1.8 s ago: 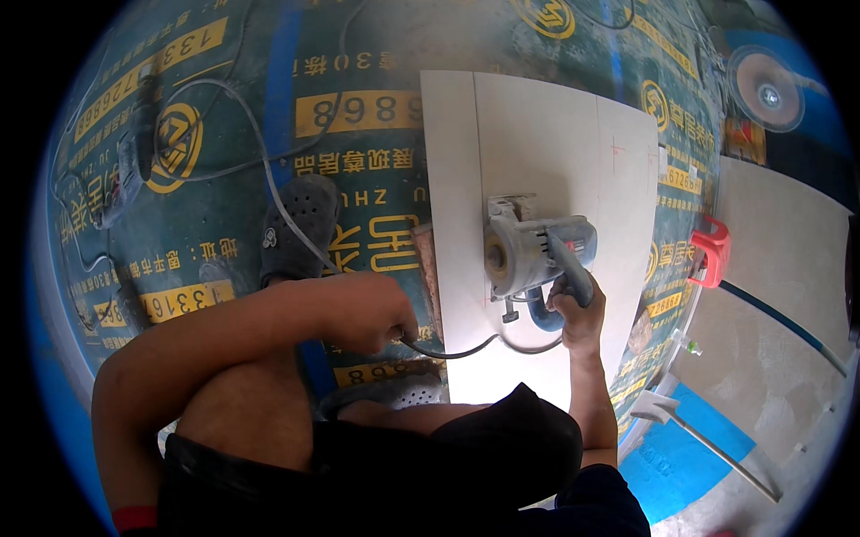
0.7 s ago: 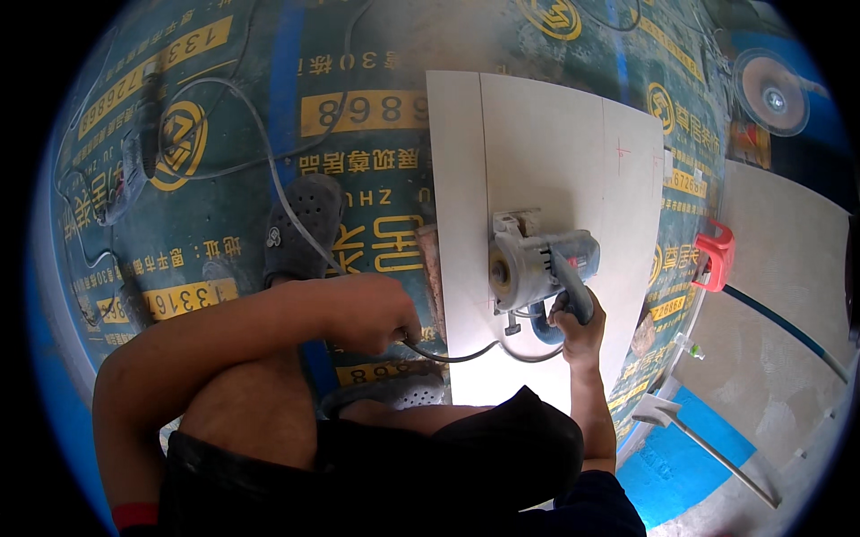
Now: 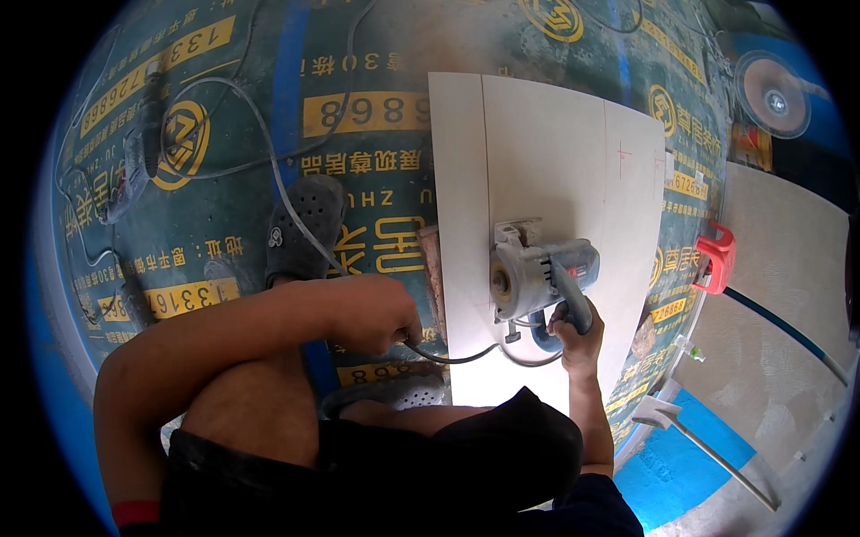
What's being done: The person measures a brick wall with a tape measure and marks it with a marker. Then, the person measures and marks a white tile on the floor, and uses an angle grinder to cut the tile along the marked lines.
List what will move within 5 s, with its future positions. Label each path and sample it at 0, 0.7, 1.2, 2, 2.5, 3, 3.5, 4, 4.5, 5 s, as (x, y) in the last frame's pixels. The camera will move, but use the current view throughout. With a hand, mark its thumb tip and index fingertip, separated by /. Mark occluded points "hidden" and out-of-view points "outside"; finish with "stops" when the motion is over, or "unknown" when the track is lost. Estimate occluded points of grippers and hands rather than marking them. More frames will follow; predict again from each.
grey and blue handheld tile saw: (542, 278) (541, 284) (541, 287) (618, 274) (671, 385) (599, 504) (582, 475) (779, 301) hidden hidden
left hand: (392, 337)/(409, 343) (392, 337)/(408, 342) (390, 336)/(409, 342) (399, 330)/(415, 335) (206, 268)/(208, 277) unknown
right hand: (561, 325)/(559, 312) (559, 330)/(557, 317) (559, 332)/(557, 321) (653, 327)/(656, 304) (691, 433)/(689, 402) (620, 514)/(613, 491) (586, 516)/(581, 498) (789, 367)/(761, 371) unknown

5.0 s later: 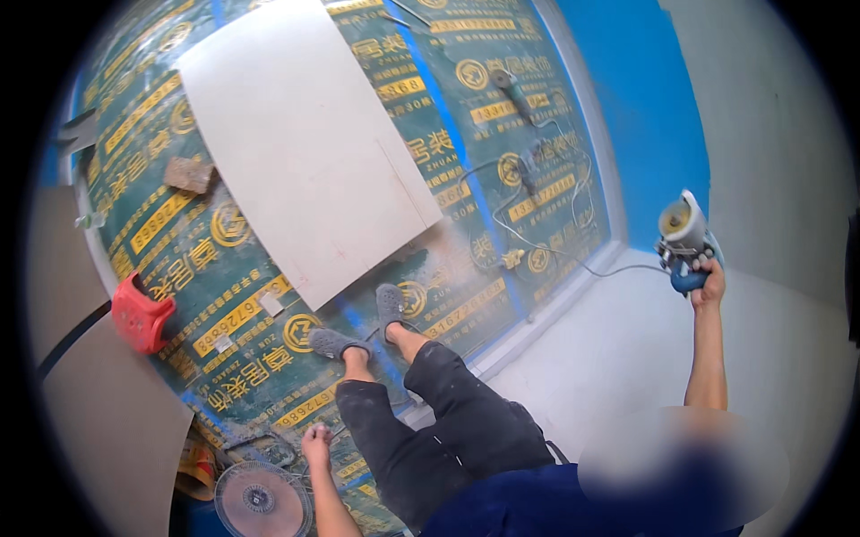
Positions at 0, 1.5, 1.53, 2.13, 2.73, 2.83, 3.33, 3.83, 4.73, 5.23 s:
grey and blue handheld tile saw: (687, 242) (351, 185) (350, 185) (339, 179) stops
left hand: (320, 426)/(323, 424) (274, 263)/(280, 272) stops
right hand: (701, 260)/(703, 251) (368, 198)/(367, 192) (366, 197)/(366, 192) (354, 189)/(349, 178) (353, 188)/(347, 173) (353, 188)/(347, 174) (353, 186)/(347, 174) stops

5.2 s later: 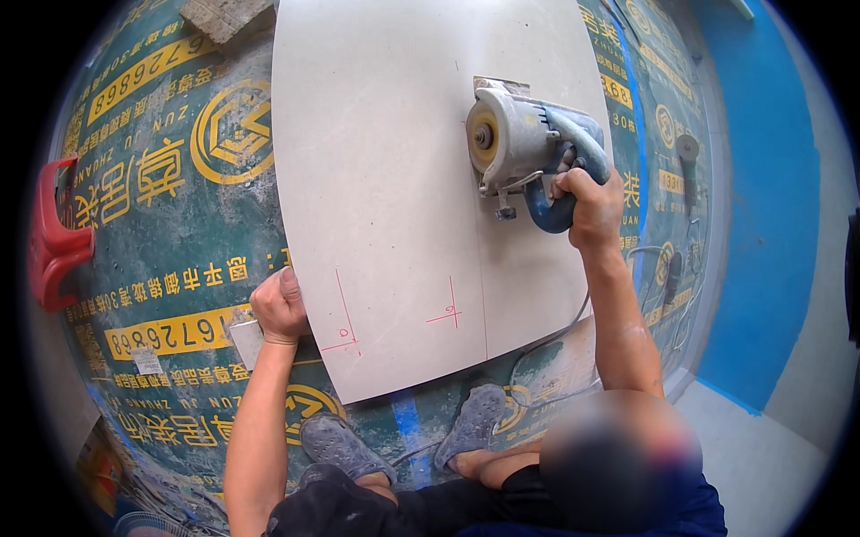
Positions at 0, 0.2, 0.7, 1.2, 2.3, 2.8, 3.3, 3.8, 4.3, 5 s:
grey and blue handheld tile saw: (532, 145) (532, 145) (530, 150) (530, 159) (526, 154) (528, 152) (528, 162) (529, 172) (527, 179) (530, 198)
left hand: (288, 268)/(293, 289) (289, 268)/(294, 289) (289, 267)/(294, 288) (290, 266)/(295, 288) (289, 268)/(293, 290) (291, 268)/(295, 288) (292, 267)/(296, 286) (291, 262)/(297, 280) (290, 263)/(302, 275) (307, 292)/(324, 304)
right hand: (566, 174)/(562, 159) (565, 173)/(563, 160) (564, 179)/(561, 167) (563, 189)/(558, 170) (559, 179)/(557, 168) (561, 178)/(556, 166) (563, 190)/(559, 172) (565, 198)/(564, 187) (562, 203)/(561, 192) (566, 219)/(567, 211)

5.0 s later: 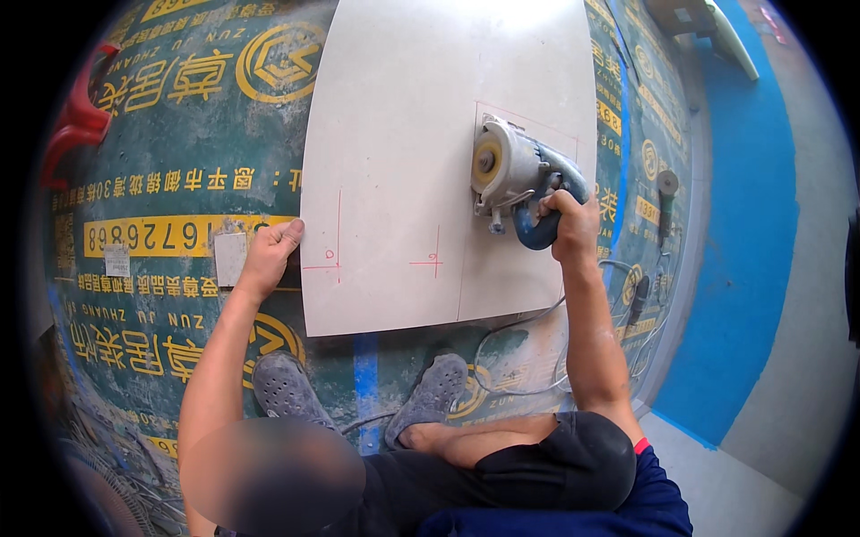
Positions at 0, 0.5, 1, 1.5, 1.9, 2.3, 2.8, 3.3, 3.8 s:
grey and blue handheld tile saw: (521, 172) (522, 179) (520, 192) (518, 197) (519, 205) (519, 213) (519, 222) (518, 228) (517, 236)
right hand: (550, 194)/(552, 188) (550, 202)/(551, 195) (554, 216)/(554, 207) (554, 223)/(553, 214) (557, 230)/(556, 223) (557, 239)/(556, 231) (556, 249)/(555, 240) (555, 257)/(554, 244) (554, 264)/(554, 254)

